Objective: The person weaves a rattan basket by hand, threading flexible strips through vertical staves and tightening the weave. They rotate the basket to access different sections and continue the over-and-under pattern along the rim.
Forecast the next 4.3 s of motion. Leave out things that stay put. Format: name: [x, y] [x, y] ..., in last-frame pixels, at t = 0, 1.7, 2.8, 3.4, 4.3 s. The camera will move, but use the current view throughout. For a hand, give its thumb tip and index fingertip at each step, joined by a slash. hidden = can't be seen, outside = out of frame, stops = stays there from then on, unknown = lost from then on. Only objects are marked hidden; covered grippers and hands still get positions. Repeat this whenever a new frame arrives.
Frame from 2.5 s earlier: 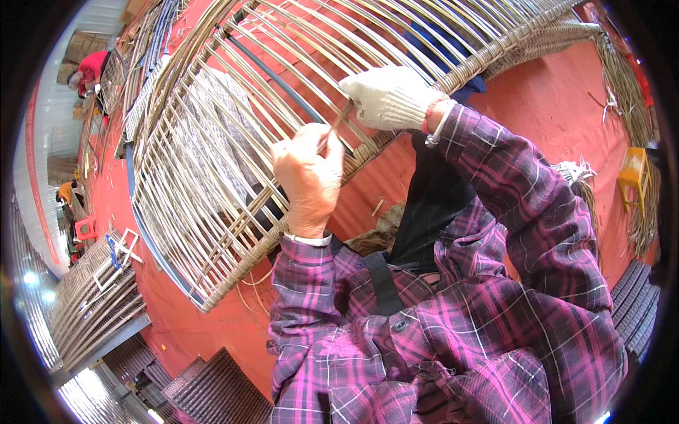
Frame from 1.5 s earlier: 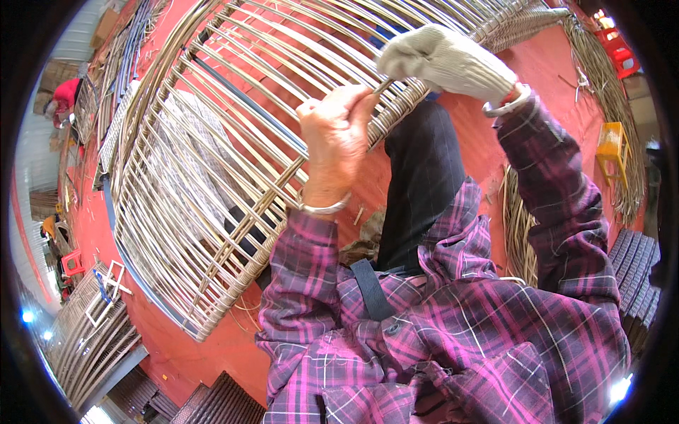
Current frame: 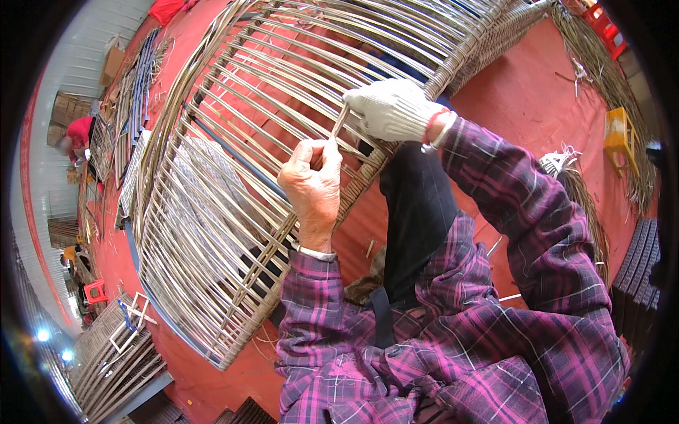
flexible brown rattan weaving strips: [337, 127] [353, 105] [372, 74] [406, 67] [401, 50]
left hand: [330, 141]/[330, 148] [353, 114]/[348, 127] [369, 80]/[365, 94] [392, 58]/[389, 52] [393, 49]/[387, 59]
right hand: [360, 114]/[358, 108] [378, 91]/[366, 77] [398, 72]/[389, 62] [445, 7]/[444, 8] [411, 48]/[395, 42]

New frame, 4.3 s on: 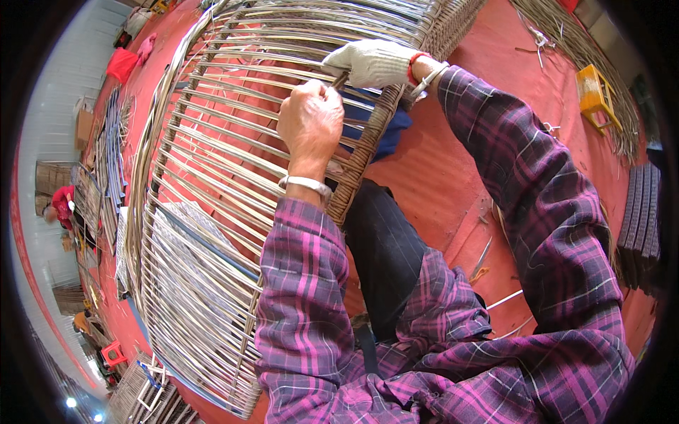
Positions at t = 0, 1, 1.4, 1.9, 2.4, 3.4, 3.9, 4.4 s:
large rattan basket frame: [260, 138] [255, 157] [245, 206] [254, 164] stops
flexible brown rattan weaving strips: [337, 85] [266, 200] [245, 259] [287, 231] [261, 203] [287, 203] [338, 164] [307, 179]
left hand: [327, 89]/[324, 99] [260, 308]/[251, 281] [242, 344]/[228, 318] [267, 272]/[255, 247] [256, 223]/[262, 216] [284, 211]/[280, 204] [327, 180]/[327, 162] [299, 190]/[294, 191]
right hand: [348, 79]/[330, 77] [295, 170]/[297, 165] [277, 249]/[280, 238] [349, 172]/[354, 166] [308, 185]/[301, 173] [303, 202]/[306, 200] [348, 153]/[348, 154] [324, 177]/[318, 163]

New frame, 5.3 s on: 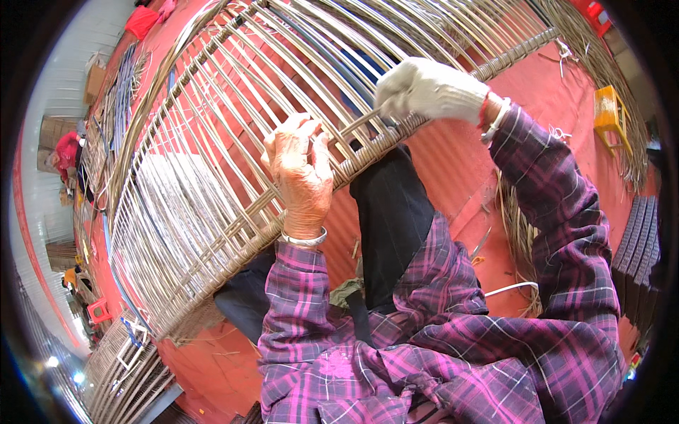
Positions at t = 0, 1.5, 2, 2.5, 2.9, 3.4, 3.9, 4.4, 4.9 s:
large rattan basket frame: [263, 122] [263, 122] [263, 122] [263, 122] [263, 122] [263, 122] [263, 122] [268, 105] [264, 143]
flexible brown rattan weaving strips: [345, 131] [404, 62] [367, 92] [384, 76] [437, 56] [406, 70] [416, 62] [420, 102] [408, 175]
left hand: [322, 134]/[318, 120] [386, 77]/[389, 64] [360, 97]/[352, 106] [372, 85]/[369, 76] [429, 60]/[428, 58] [398, 73]/[389, 78] [409, 69]/[404, 64] [405, 118]/[394, 122] [372, 202]/[370, 185]
right hand: [387, 105]/[385, 110] [437, 55]/[432, 55] [381, 82]/[373, 72] [417, 49]/[413, 51] [450, 45]/[441, 44] [415, 69]/[404, 64] [438, 26]/[436, 29] [474, 76]/[470, 79] [479, 139]/[482, 137]

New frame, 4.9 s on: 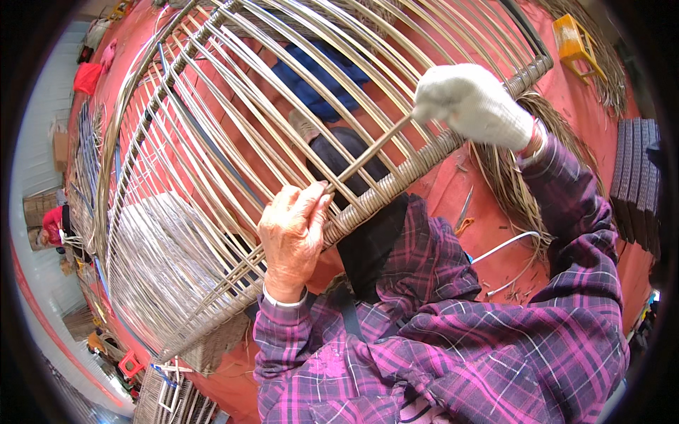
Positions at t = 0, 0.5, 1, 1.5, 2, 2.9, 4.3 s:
flexible brown rattan weaving strips: [355, 166] [452, 118] [322, 147] [350, 136] [377, 123] [396, 115] [464, 65]
left hand: [328, 202]/[321, 186] [420, 130]/[426, 97] [311, 163]/[311, 160] [347, 138]/[342, 146] [342, 129]/[344, 112] [389, 127]/[380, 135] [453, 77]/[455, 57]
right hand: [423, 106]/[427, 102] [479, 119]/[484, 106] [362, 131]/[358, 100] [368, 149]/[342, 129] [450, 85]/[450, 86] [399, 102]/[372, 89] [505, 65]/[500, 58]

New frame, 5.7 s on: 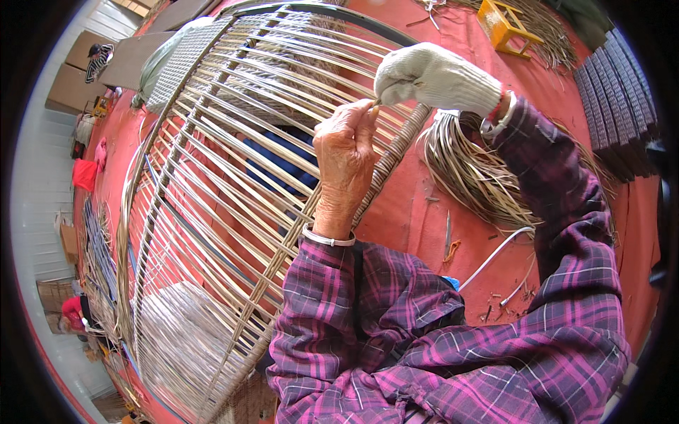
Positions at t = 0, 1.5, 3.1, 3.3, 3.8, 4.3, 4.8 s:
flexible brown rattan weaving strips: [376, 103] [373, 112] [391, 102] [397, 93] [377, 60] [392, 80] [400, 75]
left hand: [366, 113]/[362, 101] [362, 120]/[358, 105] [369, 103]/[368, 94] [381, 89]/[379, 75] [377, 70]/[384, 78] [395, 79]/[385, 84] [400, 97]/[392, 78]
right hand: [389, 90]/[378, 92] [429, 53]/[432, 57] [436, 39]/[429, 37] [441, 22]/[446, 22] [403, 67]/[394, 56] [401, 81]/[383, 76] [418, 50]/[426, 46]

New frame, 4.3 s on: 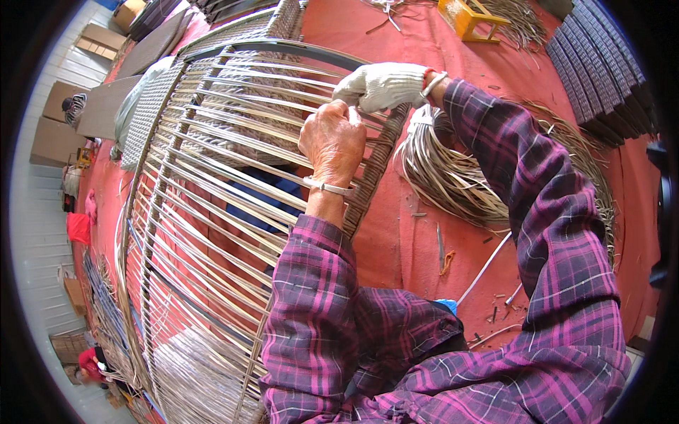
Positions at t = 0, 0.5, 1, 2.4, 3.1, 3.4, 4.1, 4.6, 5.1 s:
flexible brown rattan weaving strips: [351, 108] [359, 102] [377, 81] [367, 75] [374, 90] [345, 146] [345, 152] [343, 149] [339, 152]
left hand: [353, 108]/[344, 114] [361, 128]/[350, 108] [367, 98]/[361, 79] [362, 79]/[359, 87] [373, 119]/[362, 92] [338, 244]/[325, 210] [333, 282]/[310, 259] [333, 268]/[302, 242] [336, 260]/[333, 237]
right hand: [361, 107]/[341, 104] [374, 68]/[382, 62] [403, 10]/[415, 3] [375, 65]/[371, 62] [397, 41]/[393, 34] [382, 48]/[371, 52] [382, 47]/[383, 52] [388, 63]/[377, 61] [399, 72]/[394, 68]

